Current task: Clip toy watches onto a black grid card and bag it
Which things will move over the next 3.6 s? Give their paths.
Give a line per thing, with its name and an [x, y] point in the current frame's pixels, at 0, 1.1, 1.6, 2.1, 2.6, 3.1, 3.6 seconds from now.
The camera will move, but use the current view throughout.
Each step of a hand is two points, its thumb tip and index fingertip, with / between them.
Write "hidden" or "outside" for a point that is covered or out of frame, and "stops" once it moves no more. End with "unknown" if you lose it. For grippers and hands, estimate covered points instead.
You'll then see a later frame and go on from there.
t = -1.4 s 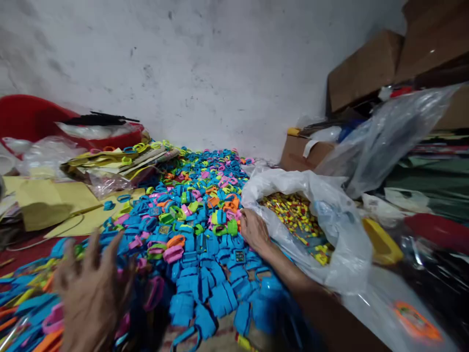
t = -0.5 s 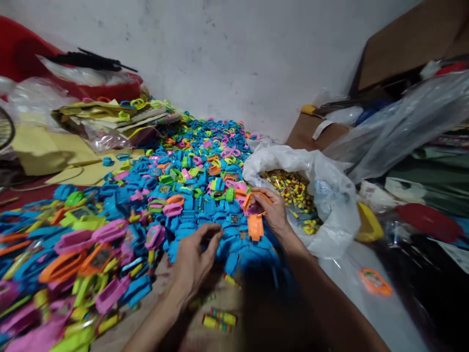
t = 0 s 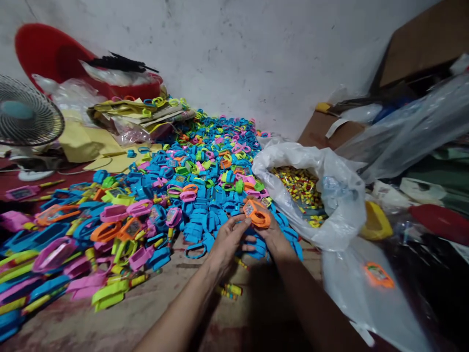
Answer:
orange toy watch: [259, 219] [241, 216] [228, 226] [230, 259] [236, 251] [227, 276] [231, 282]
orange toy watch: [251, 208] [261, 219] [253, 243] [244, 250] [245, 255] [230, 267] [230, 271]
left hand: [254, 217]/[250, 217] [245, 214]/[242, 220] [234, 230]/[226, 218] [237, 244]/[245, 256] [239, 255]/[237, 249] [228, 267]/[223, 284] [233, 274]/[232, 288]
right hand: [243, 204]/[237, 202] [261, 219]/[255, 216] [253, 242]/[252, 243] [247, 249]/[236, 239] [251, 247]/[244, 244] [232, 268]/[233, 270] [239, 271]/[243, 274]

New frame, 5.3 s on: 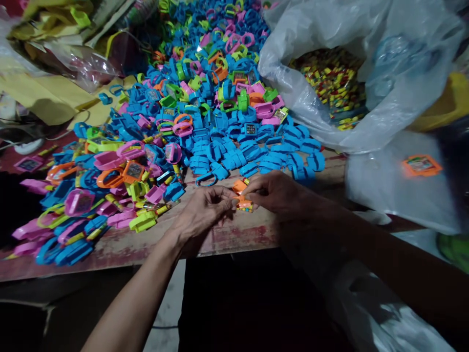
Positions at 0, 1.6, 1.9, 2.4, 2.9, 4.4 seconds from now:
orange toy watch: [245, 204] [248, 207] [247, 208] [247, 205] [233, 208] [224, 222]
small yellow pen piece: hidden hidden hidden hidden [250, 205] [236, 210]
right hand: [248, 195]/[253, 206] [251, 203]/[248, 206] [252, 203]/[248, 205] [251, 199]/[249, 199] [245, 212]/[237, 213] [236, 211]/[237, 209]

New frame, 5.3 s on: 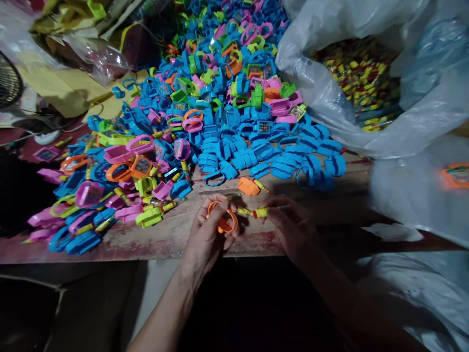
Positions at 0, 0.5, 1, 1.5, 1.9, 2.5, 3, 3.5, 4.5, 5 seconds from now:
orange toy watch: [222, 218] [235, 239] [234, 223] [238, 231] [247, 240] [190, 204] [153, 181] stops
orange toy watch: [248, 186] [248, 186] [248, 186] [248, 186] [248, 186] [248, 186] [246, 182] [249, 189] [225, 210] [229, 224]
small yellow pen piece: [259, 212] [247, 217] [255, 212] [255, 225] [269, 226] hidden hidden hidden hidden hidden
small yellow pen piece: [230, 198] [230, 198] [230, 198] [230, 198] [230, 198] [230, 198] [230, 198] [230, 198] [243, 201] [248, 223]
left hand: [231, 201]/[228, 201] [256, 232]/[247, 234] [258, 226]/[253, 230] [262, 243]/[255, 241] [264, 227]/[256, 242] [161, 167]/[152, 151] [236, 186]/[234, 178] [261, 193]/[251, 190] [244, 216]/[239, 204] [250, 228]/[244, 223]
right hand: [265, 210]/[261, 212] [249, 209]/[249, 212] [260, 209]/[255, 212] [260, 223]/[254, 223] [270, 228]/[267, 230] [241, 209]/[234, 209] [251, 189]/[244, 187] [268, 187]/[265, 187] [245, 195]/[244, 203] [251, 214]/[247, 222]

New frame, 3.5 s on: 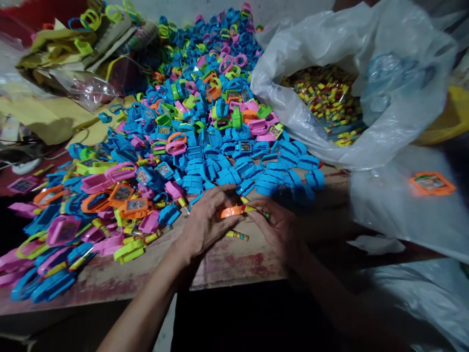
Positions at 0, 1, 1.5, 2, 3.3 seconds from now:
orange toy watch: [232, 211] [207, 237] [211, 254] hidden [139, 207]
blue toy watch: [198, 203] [198, 203] [198, 203] [198, 203] [161, 240]
small yellow pen piece: [236, 235] [228, 224] [234, 247] hidden hidden
small yellow pen piece: hidden [244, 202] [244, 202] [244, 202] [199, 218]
left hand: [242, 217]/[232, 214] [224, 244]/[221, 230] [231, 257]/[227, 250] [182, 206]/[176, 194] [176, 241]/[185, 224]
right hand: [249, 210]/[247, 209] [224, 221]/[225, 230] [231, 242]/[228, 251] [231, 229]/[231, 218] [192, 223]/[190, 217]

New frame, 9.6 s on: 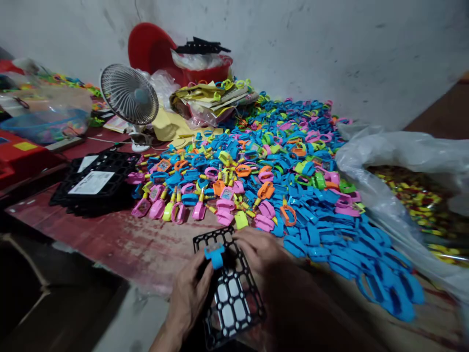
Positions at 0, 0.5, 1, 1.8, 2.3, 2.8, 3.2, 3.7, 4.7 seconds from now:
orange toy watch: [265, 191] [263, 187] [208, 222] [201, 251] [242, 251] stops
orange toy watch: [288, 214] [288, 214] [288, 214] [288, 214] [288, 214] [288, 214] [260, 223] [203, 224] [183, 238]
black grid card: [229, 286] [227, 279] [220, 288] [224, 290] [230, 297] [228, 287] [222, 283] [218, 285] [213, 280]
blue toy watch: [215, 257] [203, 257] [155, 227] [169, 245] [188, 228] [171, 224] [153, 251] [151, 266] [160, 290]
left hand: [209, 263]/[213, 254] [210, 265]/[208, 258] [184, 230]/[189, 219] [202, 249]/[204, 242] [221, 234]/[219, 223] [187, 236]/[185, 232] [191, 248]/[194, 241] [181, 272]/[185, 257] [178, 279]/[170, 261]
right hand: [239, 237]/[231, 242] [253, 198]/[258, 204] [219, 235]/[220, 234] [200, 264]/[206, 264] [255, 263]/[251, 264] [284, 206]/[277, 206] [244, 235]/[241, 228] [192, 240]/[196, 242] [197, 260]/[189, 250]

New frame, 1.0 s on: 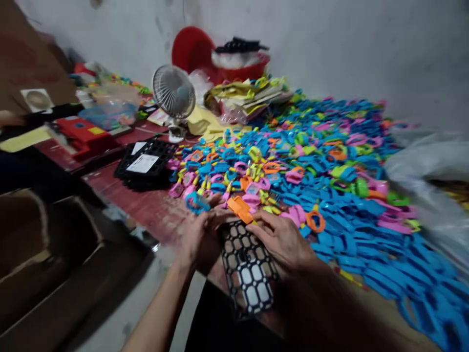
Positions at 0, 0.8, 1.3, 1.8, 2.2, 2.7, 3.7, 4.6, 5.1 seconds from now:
orange toy watch: [240, 208] [231, 233] [269, 242] stops
orange toy watch: [315, 221] [315, 221] [315, 221] [315, 221] [292, 217] [231, 211] [214, 219] [219, 216] [219, 213]
black grid card: [248, 269] [249, 272] [255, 280] [253, 271] [247, 267] [242, 269] [238, 262] [246, 267] [244, 269]
blue toy watch: [196, 203] [205, 221] [222, 210] [207, 204] [191, 224] [188, 237] [193, 258] [243, 210] [237, 212]
left hand: [221, 210]/[223, 202] [234, 230]/[234, 226] [253, 220]/[248, 212] [221, 216]/[216, 214] [223, 228]/[224, 224] [213, 247]/[214, 236] [209, 253]/[201, 237] [221, 224]/[228, 225] [220, 225]/[223, 218]
right hand: [250, 221]/[249, 222] [229, 245]/[232, 247] [281, 255]/[277, 257] [316, 207]/[307, 207] [276, 225]/[271, 220] [221, 223]/[224, 226] [227, 240]/[220, 230] [231, 219]/[235, 229] [227, 221]/[226, 220]

